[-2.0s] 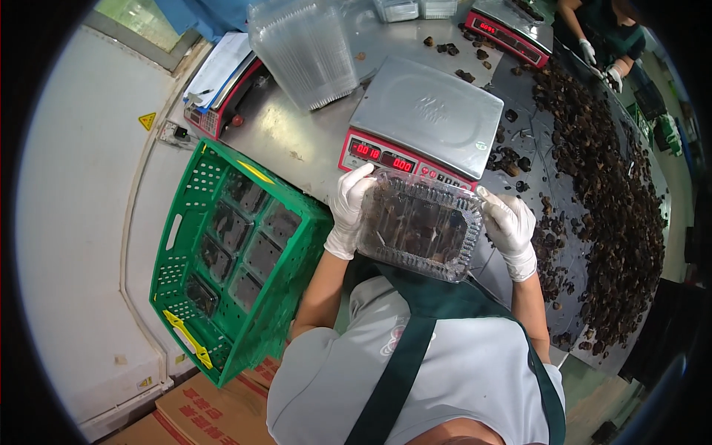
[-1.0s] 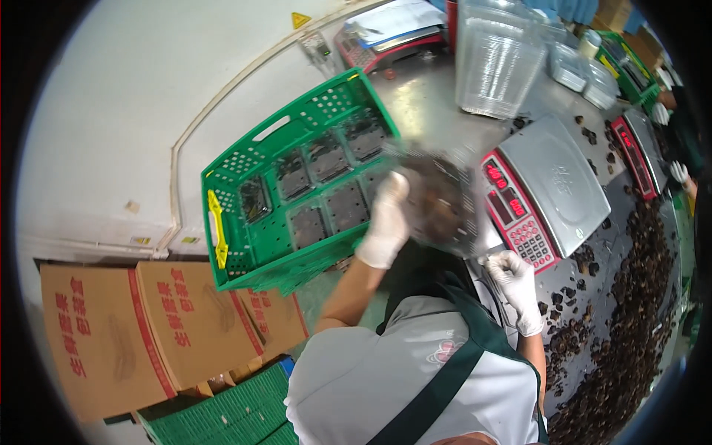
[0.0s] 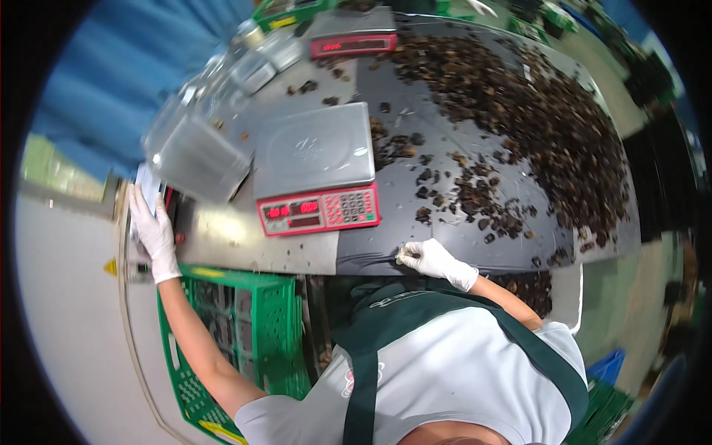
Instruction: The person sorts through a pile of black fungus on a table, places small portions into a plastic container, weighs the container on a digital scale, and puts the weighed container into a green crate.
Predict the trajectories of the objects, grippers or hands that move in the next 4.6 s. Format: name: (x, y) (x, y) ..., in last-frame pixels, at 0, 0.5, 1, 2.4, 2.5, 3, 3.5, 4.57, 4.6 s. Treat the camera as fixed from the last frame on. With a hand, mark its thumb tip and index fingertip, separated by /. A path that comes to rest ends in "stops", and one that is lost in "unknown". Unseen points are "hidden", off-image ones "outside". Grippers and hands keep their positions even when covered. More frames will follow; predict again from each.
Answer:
clear plastic clamshell container: hidden (165, 132) (221, 87) (329, 136) stops
bunch of black fungus scraps: (484, 200) (484, 200) (484, 200) (501, 220) (511, 234) (551, 284) (544, 294) hidden hidden
left hand: (156, 196)/(137, 182) (160, 151)/(156, 148) (243, 132)/(240, 124) (502, 197)/(514, 184) (514, 213)/(526, 200) (550, 271)/(560, 263) (474, 172)/(474, 158) (497, 232)/(509, 214) (500, 245)/(515, 228)
right hand: (399, 259)/(401, 258) (428, 255)/(429, 255) (417, 246)/(416, 241) (459, 202)/(466, 197) (473, 214)/(480, 209) (526, 272)/(535, 274) (462, 206)/(485, 196) (603, 250)/(605, 253) (606, 244)/(608, 247)

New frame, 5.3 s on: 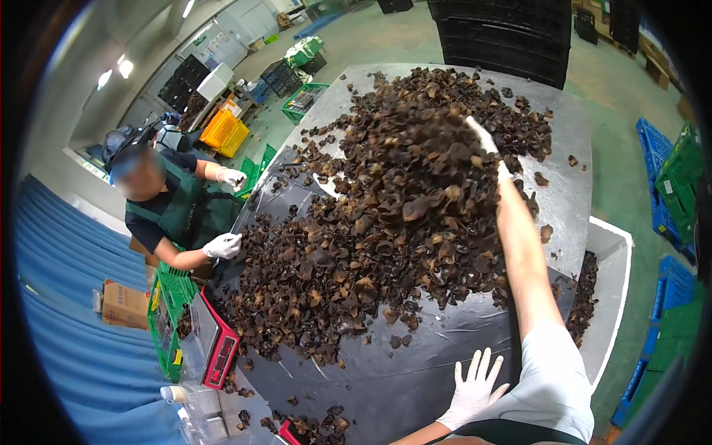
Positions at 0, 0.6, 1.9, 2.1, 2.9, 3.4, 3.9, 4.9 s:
large pile of black fungus: (400, 195) (401, 209) (366, 256) (372, 251) (357, 280) (354, 309) (352, 322) (359, 363)
left hand: (504, 386)/(499, 357) (498, 379)/(491, 355) (507, 376)/(498, 348) (506, 372)/(498, 345) (381, 362)/(346, 343) (423, 443)/(411, 433) (396, 396)/(364, 381) (429, 439)/(409, 423)
right hand: (464, 121)/(452, 125) (305, 266)/(294, 246) (347, 255)/(349, 235) (327, 284)/(326, 253) (409, 317)/(411, 279) (448, 440)/(441, 432) (403, 347)/(395, 325) (437, 414)/(434, 392)

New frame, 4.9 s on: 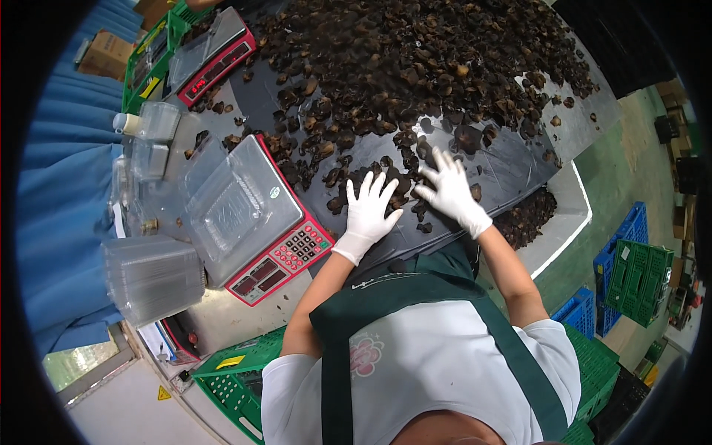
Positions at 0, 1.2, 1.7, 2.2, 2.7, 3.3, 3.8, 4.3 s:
handful of black fungus: hidden (399, 195) (406, 184) (401, 182) (402, 185) (404, 183) (405, 179) (394, 178)
left hand: (400, 213)/(395, 180) (374, 197)/(355, 171) (418, 235)/(412, 195) (391, 206)/(385, 186) (400, 179)/(398, 168) (383, 183)/(371, 164) (418, 205)/(419, 189) (399, 214)/(402, 204)
right hand: (419, 189)/(426, 166) (391, 157)/(391, 140) (447, 184)/(445, 177) (434, 182)/(435, 172) (429, 172)/(431, 165) (439, 167)/(441, 169) (515, 188)/(519, 185) (424, 186)/(423, 177)

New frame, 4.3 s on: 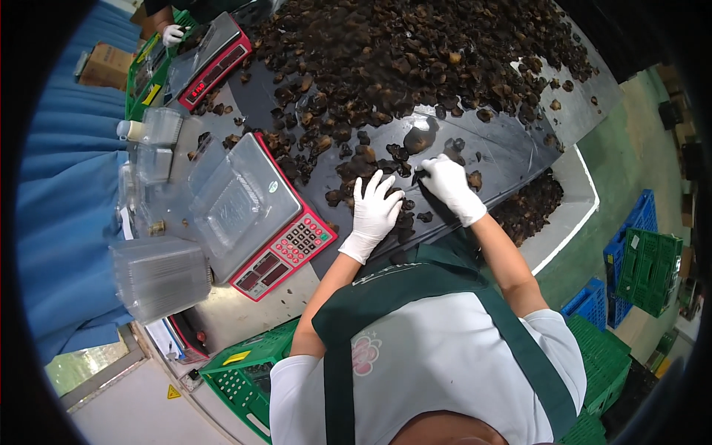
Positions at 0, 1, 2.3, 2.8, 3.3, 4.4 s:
handful of black fungus: (392, 169) (391, 177) (383, 154) (383, 152) (401, 149) (383, 166)
left hand: (399, 204)/(401, 194) (395, 244)/(367, 198) (381, 172)/(362, 142) (375, 167)/(356, 145) (395, 162)/(392, 149) (377, 223)/(347, 182)
right hand: (423, 175)/(422, 167) (433, 220)/(444, 181) (392, 179)/(386, 129) (400, 161)/(395, 134) (407, 158)/(405, 135) (447, 182)/(452, 135)

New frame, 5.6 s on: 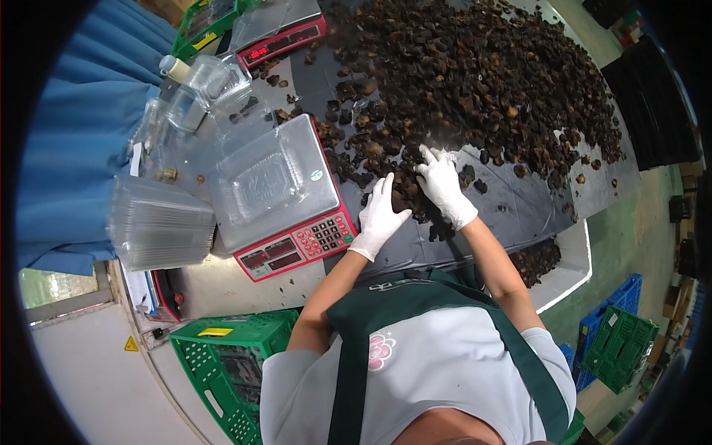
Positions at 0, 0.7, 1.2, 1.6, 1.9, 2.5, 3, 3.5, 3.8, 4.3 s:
handful of black fungus: (408, 184) (427, 185) (421, 179) (424, 183) (358, 139) (271, 184) (271, 192) stops
small handful of black fungus: hidden hidden hidden hidden (400, 217) (400, 217) (400, 217) (413, 200) (412, 173) (410, 173)
left hand: (409, 213)/(389, 174) (408, 211)/(383, 159) (418, 202)/(406, 159) (420, 197)/(417, 170) (359, 156)/(345, 124) (275, 199)/(255, 171) (380, 229)/(361, 192) (410, 224)/(386, 176) (414, 200)/(396, 155) (405, 187)/(399, 152)
right hand: (419, 177)/(418, 166) (499, 235)/(520, 192) (424, 199)/(427, 162) (427, 200)/(433, 170) (372, 154)/(366, 114) (290, 184)/(269, 166) (486, 235)/(506, 191) (420, 220)/(445, 175) (415, 189)/(418, 142) (420, 185)/(411, 156)

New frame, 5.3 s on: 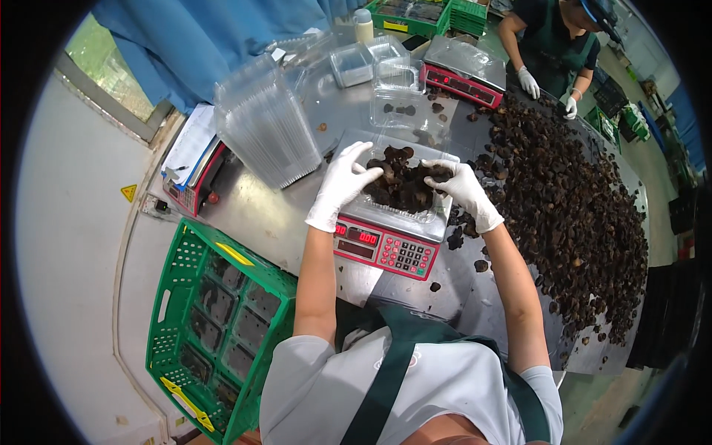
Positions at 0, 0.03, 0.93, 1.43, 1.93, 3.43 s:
clear plastic clamshell container: (400, 178) (400, 178) (409, 189) (409, 189) (410, 192) (417, 203)
handful of black fungus: (398, 188) (398, 188) (398, 188) (398, 188) (398, 188) (414, 205)
small handful of black fungus: (409, 175) (408, 174) (416, 188) (416, 188) (416, 188) (423, 201)
left hand: (378, 178)/(369, 148) (372, 172)/(363, 148) (364, 198)/(359, 180) (351, 188)/(341, 175) (376, 135)/(374, 132) (373, 233)/(369, 222)
right hand: (425, 181)/(424, 164) (426, 180)/(425, 164) (473, 229)/(482, 202) (485, 204)/(487, 193) (488, 221)/(490, 209) (451, 234)/(456, 226)

